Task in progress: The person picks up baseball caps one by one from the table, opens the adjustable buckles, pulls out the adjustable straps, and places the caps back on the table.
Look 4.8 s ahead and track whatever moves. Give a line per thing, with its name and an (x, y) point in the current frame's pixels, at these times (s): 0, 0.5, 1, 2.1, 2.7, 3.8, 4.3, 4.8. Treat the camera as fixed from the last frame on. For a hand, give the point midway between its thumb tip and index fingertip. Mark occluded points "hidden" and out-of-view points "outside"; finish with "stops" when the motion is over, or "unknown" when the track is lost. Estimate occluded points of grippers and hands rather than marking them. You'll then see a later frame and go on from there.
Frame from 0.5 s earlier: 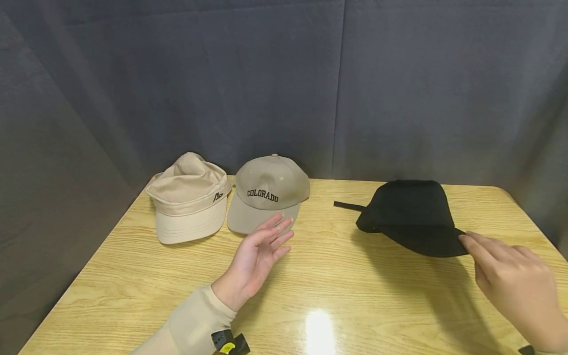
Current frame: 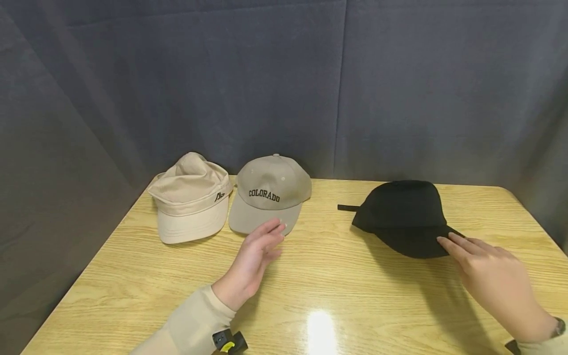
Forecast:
khaki COLORADO baseball cap: (270, 194) (270, 194) (270, 194) (270, 194) (270, 194) (272, 192) (275, 188) (271, 176)
left hand: (281, 225) (279, 231) (275, 230) (266, 226) (263, 226) (264, 219) (261, 221) (254, 214)
right hand: (441, 243) (412, 252) (410, 259) stops

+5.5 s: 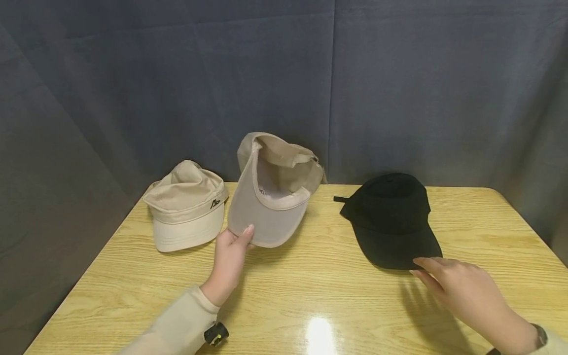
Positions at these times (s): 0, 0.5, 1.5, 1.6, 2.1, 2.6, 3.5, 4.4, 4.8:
khaki COLORADO baseball cap: (273, 189) (292, 187) (305, 194) (305, 193) (314, 198) (331, 202) (358, 223) (364, 239) (359, 248)
left hand: (258, 225) (271, 231) (282, 240) (282, 240) (287, 243) (296, 251) (307, 255) (308, 222) (329, 217)
right hand: (404, 261) (396, 259) (396, 228) (395, 225) (391, 210) (394, 199) (409, 191) (387, 191) (371, 195)

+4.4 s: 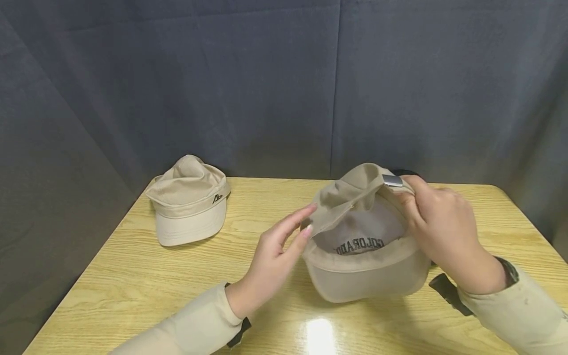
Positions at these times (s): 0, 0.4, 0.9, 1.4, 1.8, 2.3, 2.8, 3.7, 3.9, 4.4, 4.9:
khaki COLORADO baseball cap: (367, 235) (363, 244) (353, 260) (346, 250) (341, 249) (342, 262) (345, 269) (350, 282) (347, 284) (342, 267) (343, 259)
left hand: (313, 217) (333, 213) (343, 210) (333, 197) (339, 198) (343, 204) (343, 209) (333, 230) (331, 231) (335, 212) (334, 210)
right hand: (392, 187) (376, 192) (357, 199) (371, 195) (363, 200) (366, 202) (364, 205) (357, 215) (356, 216) (359, 207) (363, 200)

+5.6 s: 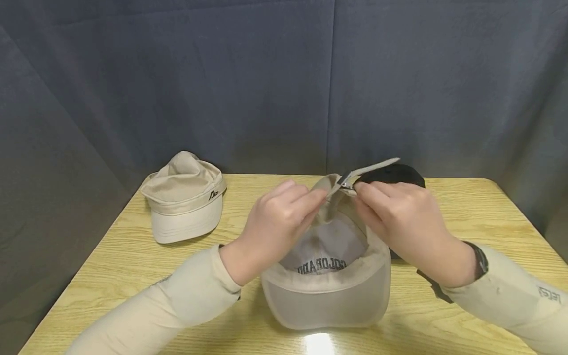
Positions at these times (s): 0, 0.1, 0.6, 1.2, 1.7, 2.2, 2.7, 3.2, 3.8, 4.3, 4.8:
khaki COLORADO baseball cap: (328, 256) (327, 256) (329, 257) (331, 257) (333, 257) (335, 258) (336, 259) (335, 262) (335, 265) (338, 263) (341, 264)
right hand: (356, 194) (357, 194) (360, 195) (363, 194) (368, 194) (371, 194) (376, 197) (377, 201) (378, 203) (382, 202) (388, 203)

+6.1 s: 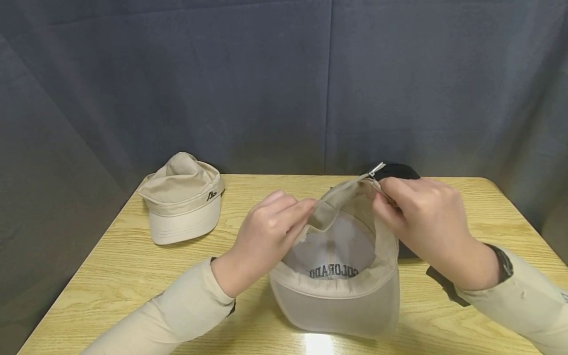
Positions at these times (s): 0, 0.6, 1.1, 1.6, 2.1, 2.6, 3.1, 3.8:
khaki COLORADO baseball cap: (337, 260) (343, 255) (348, 247) (358, 227) (351, 224) (349, 221) (333, 219) (324, 205)
left hand: (313, 207) (314, 209) (309, 208) (307, 210) (293, 211) (289, 214) (275, 199) (264, 207)
right hand: (388, 198) (392, 194) (396, 189) (392, 177) (400, 174) (399, 177) (376, 194) (379, 190)

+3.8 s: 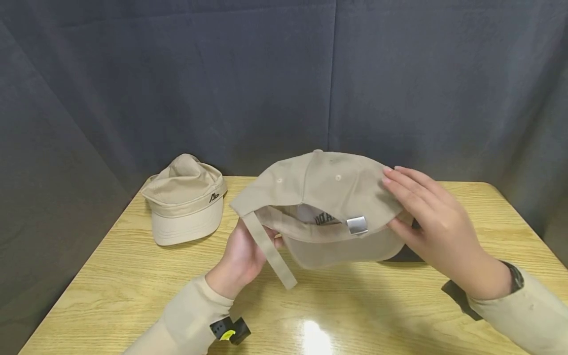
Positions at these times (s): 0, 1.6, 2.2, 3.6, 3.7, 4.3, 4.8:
khaki COLORADO baseball cap: (327, 208) (324, 202) (340, 188) (322, 193) (318, 198) (289, 203) (280, 204)
right hand: (382, 194) (389, 221) (391, 217) (385, 215) (386, 215) (392, 220) (393, 222)

